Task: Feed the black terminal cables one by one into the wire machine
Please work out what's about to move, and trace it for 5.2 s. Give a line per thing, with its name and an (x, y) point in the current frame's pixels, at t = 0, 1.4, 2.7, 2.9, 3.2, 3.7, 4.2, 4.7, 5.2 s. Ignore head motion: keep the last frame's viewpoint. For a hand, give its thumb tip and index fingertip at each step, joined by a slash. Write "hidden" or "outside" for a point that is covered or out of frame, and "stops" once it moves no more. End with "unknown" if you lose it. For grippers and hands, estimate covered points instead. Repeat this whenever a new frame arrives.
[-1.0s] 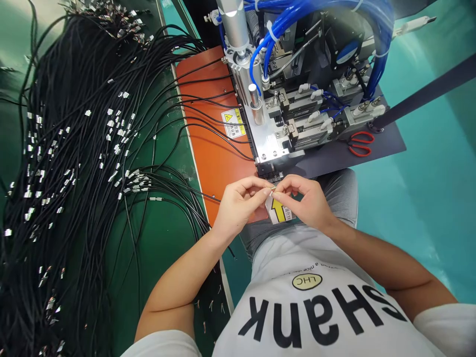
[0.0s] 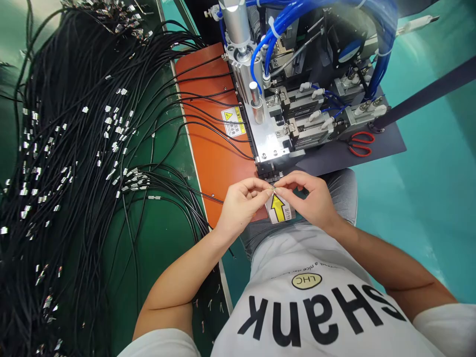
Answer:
black terminal cable: (205, 195) (209, 194) (210, 193) (209, 193) (209, 193) (209, 193) (209, 193) (209, 173) (211, 172)
left hand: (276, 190)/(272, 191) (276, 189)/(272, 192) (275, 188)/(272, 191) (275, 188)/(272, 191) (275, 188)/(272, 191) (275, 187)/(272, 190) (276, 188)/(273, 191) (266, 183)/(274, 179) (263, 181)/(276, 174)
right hand: (279, 189)/(277, 190) (274, 193)/(277, 192) (277, 191)/(278, 192) (277, 191)/(278, 192) (278, 190)/(278, 192) (278, 190)/(279, 193) (279, 187)/(279, 192) (287, 171)/(289, 176) (284, 167)/(287, 171)

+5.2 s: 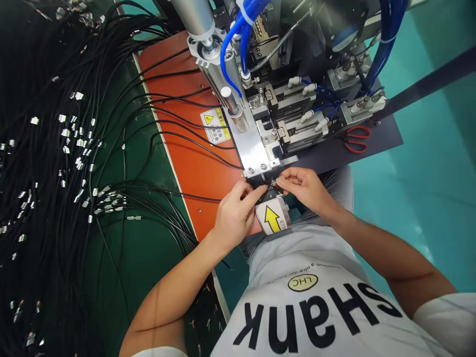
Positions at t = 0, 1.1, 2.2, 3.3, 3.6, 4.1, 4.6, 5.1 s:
black terminal cable: (190, 195) (189, 194) (189, 193) (189, 189) (191, 190) (190, 188) (181, 128) (181, 128)
left hand: (253, 199)/(267, 188) (258, 197)/(267, 186) (258, 197)/(265, 189) (254, 201)/(264, 193) (255, 204)/(261, 199) (252, 217)/(261, 204) (240, 278)/(245, 272) (252, 291)/(260, 276)
right hand: (276, 181)/(279, 183) (278, 181)/(280, 184) (276, 178)/(278, 183) (284, 182)/(281, 185) (277, 184)/(280, 190) (277, 187)/(280, 191) (304, 197)/(300, 198) (314, 203)/(310, 204)

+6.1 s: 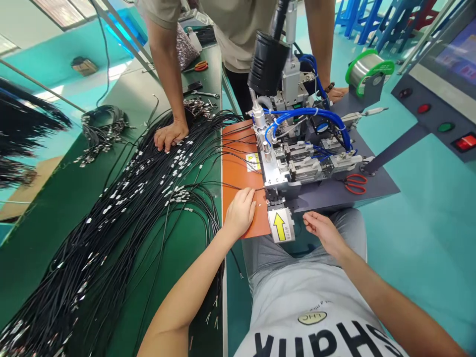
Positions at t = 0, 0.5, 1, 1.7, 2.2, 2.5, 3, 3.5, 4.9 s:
black terminal cable: hidden hidden (212, 203) (218, 209) (230, 203) (235, 195) stops
left hand: (257, 206)/(259, 193) (208, 175)/(208, 178) (212, 194)/(218, 193) (253, 244)/(252, 246) (275, 210)/(273, 220) (280, 205)/(281, 208) (277, 200)/(279, 203) (276, 200)/(278, 196) (277, 197)/(276, 198)
right hand: (307, 217)/(306, 221) (315, 217)/(314, 219) (317, 215)/(316, 217) (302, 207)/(302, 214) (277, 212)/(277, 204) (284, 201)/(284, 205) (282, 198)/(284, 201) (280, 200)/(282, 202) (279, 201)/(280, 205)

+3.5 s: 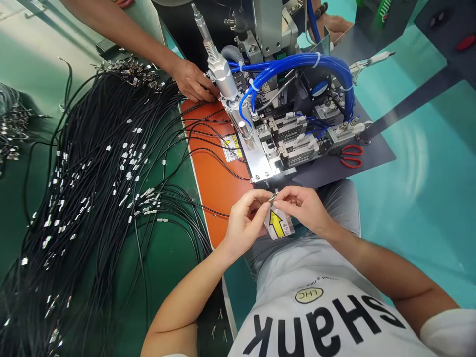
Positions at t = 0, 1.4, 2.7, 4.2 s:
black terminal cable: (208, 210) (206, 211) (209, 209) (215, 191)
left hand: (270, 206)/(272, 199) (271, 202)/(269, 202) (275, 202)/(272, 205) (260, 197)/(269, 190)
right hand: (275, 205)/(277, 204) (273, 204)/(276, 209) (275, 200)/(275, 202) (277, 185)/(280, 189)

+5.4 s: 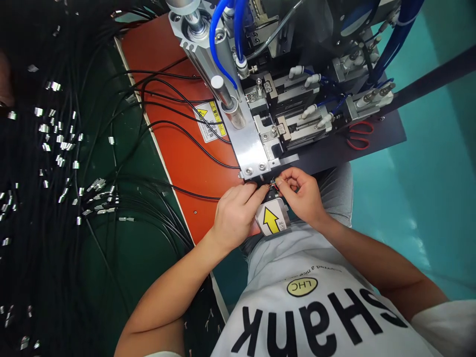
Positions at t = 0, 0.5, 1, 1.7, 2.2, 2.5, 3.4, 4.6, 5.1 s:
black terminal cable: (187, 191) (187, 190) (188, 191) (186, 190) (188, 189) (188, 187) (170, 146) stops
black terminal cable: hidden hidden hidden hidden hidden hidden hidden (115, 218) (181, 244)
left hand: (259, 201)/(269, 188) (257, 199)/(267, 188) (257, 198)/(267, 189) (258, 198)/(265, 191) (253, 204)/(261, 194) (241, 218)/(252, 198) (125, 172)/(121, 156) (117, 217)/(115, 218) (181, 248)/(182, 253)
right hand: (278, 181)/(279, 185) (279, 189)/(279, 191) (279, 181)/(281, 185) (275, 178)/(279, 185) (280, 181)/(280, 188) (275, 182)/(281, 188) (307, 204)/(300, 205) unknown

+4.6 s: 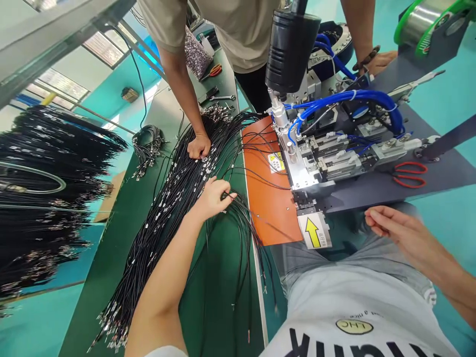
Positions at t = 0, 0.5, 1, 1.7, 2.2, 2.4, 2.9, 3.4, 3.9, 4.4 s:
black terminal cable: (234, 197) (254, 221) (258, 211) (265, 202) stops
left hand: (235, 197)/(233, 198) (254, 222)/(253, 228) (303, 222)/(307, 221) (308, 215)/(313, 211) (308, 213)/(311, 212) (308, 212)/(310, 210) (313, 213)/(312, 205) (307, 202)/(308, 205) stops

